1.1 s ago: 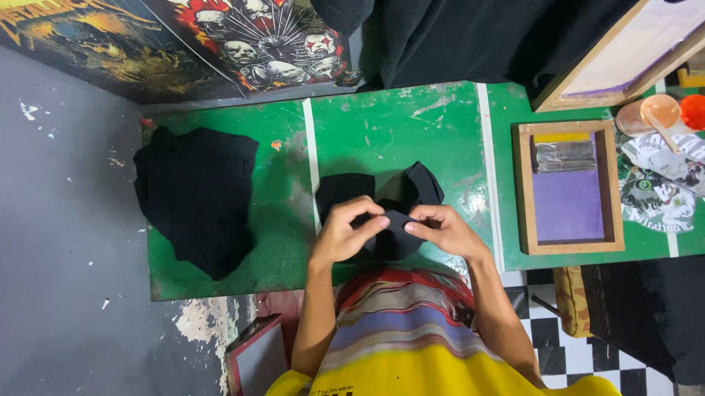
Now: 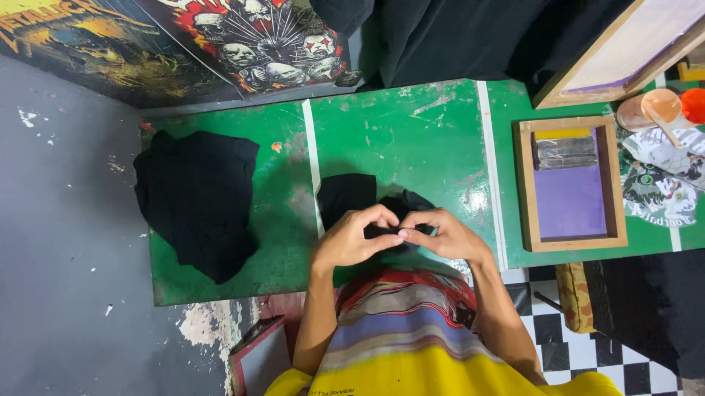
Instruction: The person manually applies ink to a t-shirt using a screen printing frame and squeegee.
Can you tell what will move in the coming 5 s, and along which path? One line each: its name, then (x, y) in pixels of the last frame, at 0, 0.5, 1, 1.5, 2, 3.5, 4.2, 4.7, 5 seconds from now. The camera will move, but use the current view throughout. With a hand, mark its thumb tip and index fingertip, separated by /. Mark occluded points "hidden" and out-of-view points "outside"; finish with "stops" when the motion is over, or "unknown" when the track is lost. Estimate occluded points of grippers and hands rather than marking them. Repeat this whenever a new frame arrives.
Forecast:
small black fabric piece: (401, 218) (402, 225) (401, 228) (406, 237) (407, 230) (406, 221) (388, 231) stops
left hand: (397, 240)/(392, 227) (394, 234)/(391, 218) (388, 234)/(383, 234) (396, 234)/(391, 229) (402, 236)/(398, 231) (388, 238)/(380, 238) (381, 227)/(378, 222) (382, 230)/(380, 220) (382, 233)/(378, 225)
right hand: (404, 236)/(403, 235) (421, 235)/(424, 231) (423, 235)/(426, 237) (418, 241)/(430, 245) (417, 234)/(419, 235) (431, 228)/(429, 223) (395, 225)/(392, 218) (397, 240)/(395, 222) (386, 236)/(387, 229)

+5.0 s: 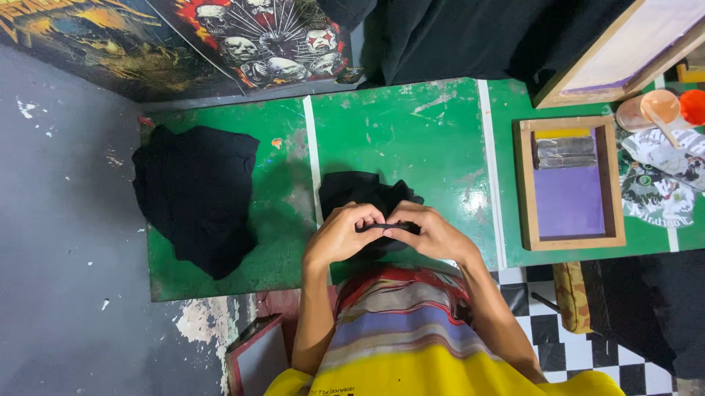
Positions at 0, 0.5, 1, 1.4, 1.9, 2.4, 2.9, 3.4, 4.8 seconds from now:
small black fabric piece: (392, 225) (398, 218) (401, 213) (406, 220) (407, 219) (425, 204) (468, 220) (458, 206) (461, 219)
left hand: (384, 232)/(380, 223) (377, 225)/(370, 221) (391, 232)/(385, 227) (372, 228)/(367, 226) (403, 237)/(395, 232) (440, 236)/(433, 234) (451, 227)/(441, 228) (473, 224)/(462, 224) (450, 211)/(443, 211)
right hand: (388, 234)/(389, 228) (431, 219)/(431, 213) (401, 236)/(401, 228) (465, 213)/(466, 208) (415, 238)/(418, 235) (434, 245)/(436, 230) (528, 201)/(533, 201) (471, 229)/(468, 221) (492, 207)/(495, 204)

